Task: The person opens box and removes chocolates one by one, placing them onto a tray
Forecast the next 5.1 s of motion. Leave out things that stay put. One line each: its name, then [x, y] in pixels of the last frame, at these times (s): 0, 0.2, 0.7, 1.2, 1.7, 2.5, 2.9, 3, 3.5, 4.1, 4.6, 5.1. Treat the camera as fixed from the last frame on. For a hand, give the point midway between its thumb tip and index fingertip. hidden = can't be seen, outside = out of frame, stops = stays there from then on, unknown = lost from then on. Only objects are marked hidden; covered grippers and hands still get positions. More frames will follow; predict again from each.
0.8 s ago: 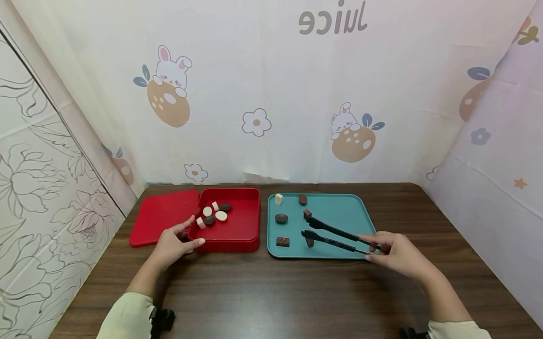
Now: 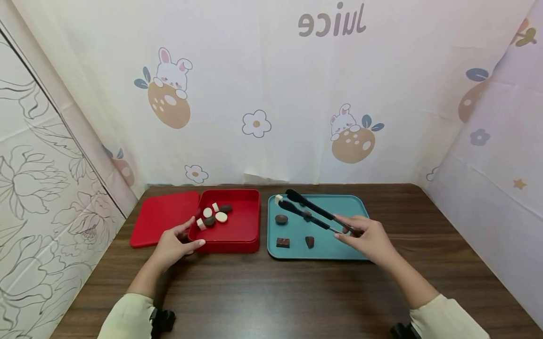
black tongs: [316, 215] [302, 215] [268, 219] [251, 216] [241, 217] [226, 216] [226, 217] [227, 217] [232, 215] [241, 218] [255, 215] [272, 211]
white rectangular chocolate: [201, 224] [201, 224] [201, 224] [201, 224] [201, 224] [201, 224] [200, 221] [202, 221] [205, 219] [211, 221] [221, 218] [236, 211]
right hand: [344, 227] [330, 225] [296, 223] [279, 215] [265, 215] [249, 217] [249, 218] [250, 217] [256, 215] [268, 218] [280, 215] [298, 214]

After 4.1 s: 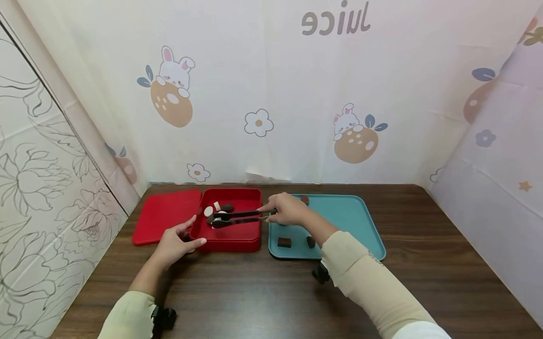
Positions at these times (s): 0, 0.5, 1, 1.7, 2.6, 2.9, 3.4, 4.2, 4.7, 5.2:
black tongs: [243, 218] [257, 214] [274, 211] [299, 211] [330, 212] [336, 212] [344, 212] stops
white rectangular chocolate: [212, 220] [223, 217] [237, 210] [262, 207] [297, 198] [306, 196] [319, 197] [327, 198] stops
right hand: [269, 217] [282, 215] [300, 214] [327, 217] [356, 223] [362, 223] [368, 225] stops

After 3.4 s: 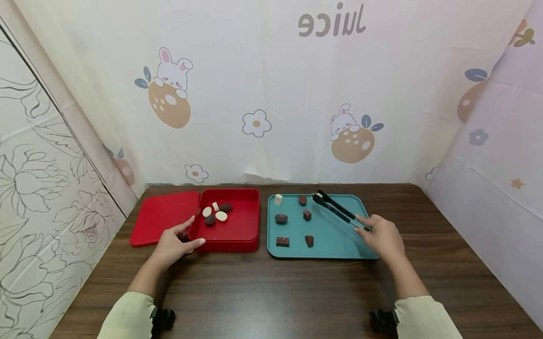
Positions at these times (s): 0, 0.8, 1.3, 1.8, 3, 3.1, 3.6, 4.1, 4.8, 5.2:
black tongs: [341, 211] [344, 213] [343, 213] [343, 213] [339, 212] [334, 212] [315, 214] [291, 216] [261, 213] [252, 212]
right hand: [365, 224] [367, 226] [365, 224] [366, 226] [362, 224] [358, 224] [338, 224] [316, 223] [284, 214] [275, 212]

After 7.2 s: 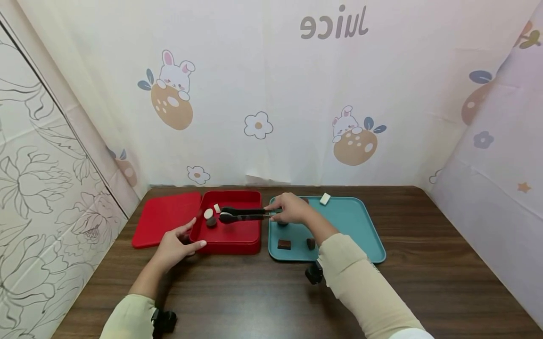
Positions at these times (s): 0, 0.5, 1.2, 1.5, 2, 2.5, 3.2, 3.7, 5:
black tongs: [252, 215] [258, 217] [271, 218] [280, 220] [297, 220] [315, 223] [342, 224] [352, 227] [357, 224]
white oval chocolate: [225, 215] [228, 216] [240, 213] [246, 212] [264, 210] [281, 211] [309, 209] [322, 211] [328, 217]
right hand: [275, 216] [281, 219] [295, 225] [304, 226] [322, 229] [339, 235] [367, 236] [378, 240] [383, 238]

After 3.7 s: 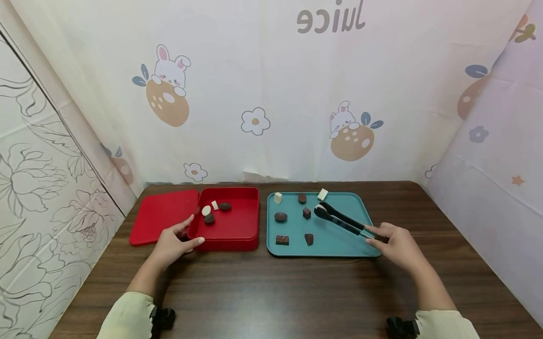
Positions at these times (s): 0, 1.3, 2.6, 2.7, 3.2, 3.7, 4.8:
black tongs: [350, 222] [355, 219] [327, 212] [324, 212] [305, 208] [284, 212] [247, 207]
right hand: [375, 235] [380, 233] [350, 227] [347, 226] [329, 221] [308, 220] [269, 210]

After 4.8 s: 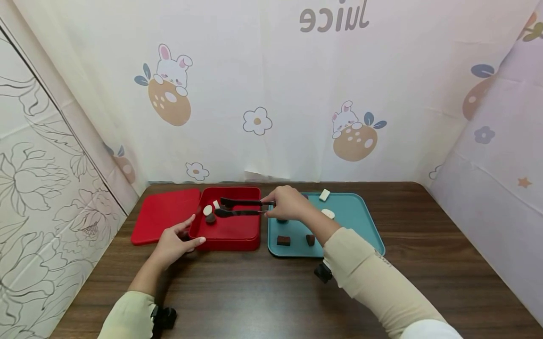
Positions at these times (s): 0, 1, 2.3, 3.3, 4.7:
black tongs: [249, 207] [236, 217] [240, 215] [260, 217] [314, 225]
dark rounded chocolate: [210, 218] [210, 218] [213, 216] [226, 213] [276, 213]
right hand: [270, 210] [259, 218] [265, 218] [287, 224] [342, 236]

